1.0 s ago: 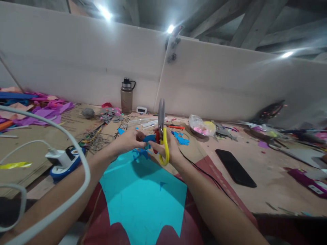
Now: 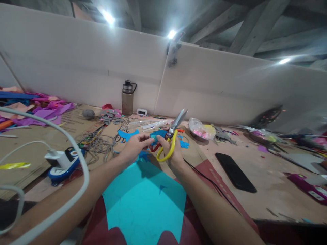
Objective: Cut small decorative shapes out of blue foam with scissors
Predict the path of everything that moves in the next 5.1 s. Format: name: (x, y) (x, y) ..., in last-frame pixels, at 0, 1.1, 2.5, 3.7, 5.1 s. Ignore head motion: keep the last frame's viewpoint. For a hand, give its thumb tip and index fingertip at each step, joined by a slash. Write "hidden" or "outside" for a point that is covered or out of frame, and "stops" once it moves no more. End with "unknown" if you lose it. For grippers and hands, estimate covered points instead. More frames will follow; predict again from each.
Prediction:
yellow and red handled scissors: (171, 135) (152, 146) (156, 143) stops
small blue foam piece: (157, 136) (135, 121) (142, 125) (142, 126) (140, 129)
left hand: (156, 139)/(151, 142) (134, 122)/(130, 128) (140, 127)/(137, 130) (141, 128)/(139, 130) (139, 130)/(132, 131)
right hand: (157, 135)/(164, 130) (146, 143)/(148, 155) (147, 142)/(150, 149) (148, 141)/(148, 149) (146, 146)/(152, 153)

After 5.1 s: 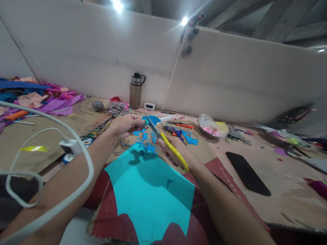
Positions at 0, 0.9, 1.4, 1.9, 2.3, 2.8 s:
yellow and red handled scissors: (163, 137) (160, 141) (167, 134) (173, 130) (177, 130) (182, 129)
small blue foam piece: (149, 121) (145, 126) (145, 126) (157, 136) (162, 135) (164, 133)
left hand: (148, 122)/(141, 124) (145, 128)/(139, 128) (146, 127)/(139, 127) (159, 141)/(153, 141) (161, 136)/(157, 138) (166, 133)/(161, 134)
right hand: (156, 139)/(160, 147) (152, 143)/(160, 150) (156, 135)/(160, 136) (158, 139)/(166, 126) (163, 134)/(171, 127) (168, 130)/(176, 125)

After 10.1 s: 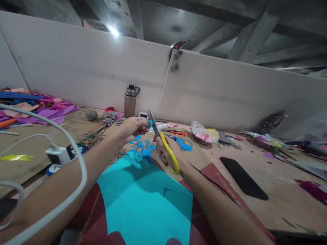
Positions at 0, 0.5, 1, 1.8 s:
small blue foam piece: (150, 124) (148, 125) (144, 127) (144, 130)
left hand: (151, 124)/(149, 124) (148, 125)/(145, 126) (145, 127)/(141, 127) (145, 132)/(142, 131)

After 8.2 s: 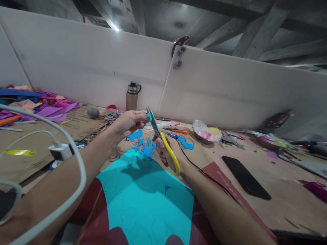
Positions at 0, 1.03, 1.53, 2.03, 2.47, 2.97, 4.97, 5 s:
left hand: (149, 119)/(146, 120) (155, 118)/(152, 119) (154, 119)/(153, 122) (155, 119)/(151, 121) (153, 118)/(150, 119) (152, 117)/(152, 117) (147, 121)/(143, 121) (147, 121)/(143, 121)

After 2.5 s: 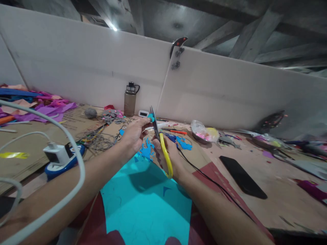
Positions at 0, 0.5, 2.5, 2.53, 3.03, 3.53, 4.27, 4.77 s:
yellow and red handled scissors: (160, 138) (161, 138) (159, 139) (159, 139) (158, 140) (171, 133) (172, 130) (185, 132)
small blue foam piece: (151, 118) (151, 117) (142, 120) (142, 120) (142, 121) (143, 124) (156, 138) (165, 130)
left hand: (151, 119)/(148, 120) (151, 117)/(150, 118) (145, 122)/(142, 121) (145, 122)/(141, 121) (144, 122)/(141, 121) (145, 125)/(143, 124) (160, 141)/(155, 140) (168, 132)/(165, 135)
right hand: (151, 140)/(153, 142) (152, 140)/(154, 143) (151, 141)/(153, 147) (151, 141)/(153, 147) (150, 144)/(154, 148) (158, 135)/(161, 133) (159, 135)/(166, 128) (170, 130)/(175, 126)

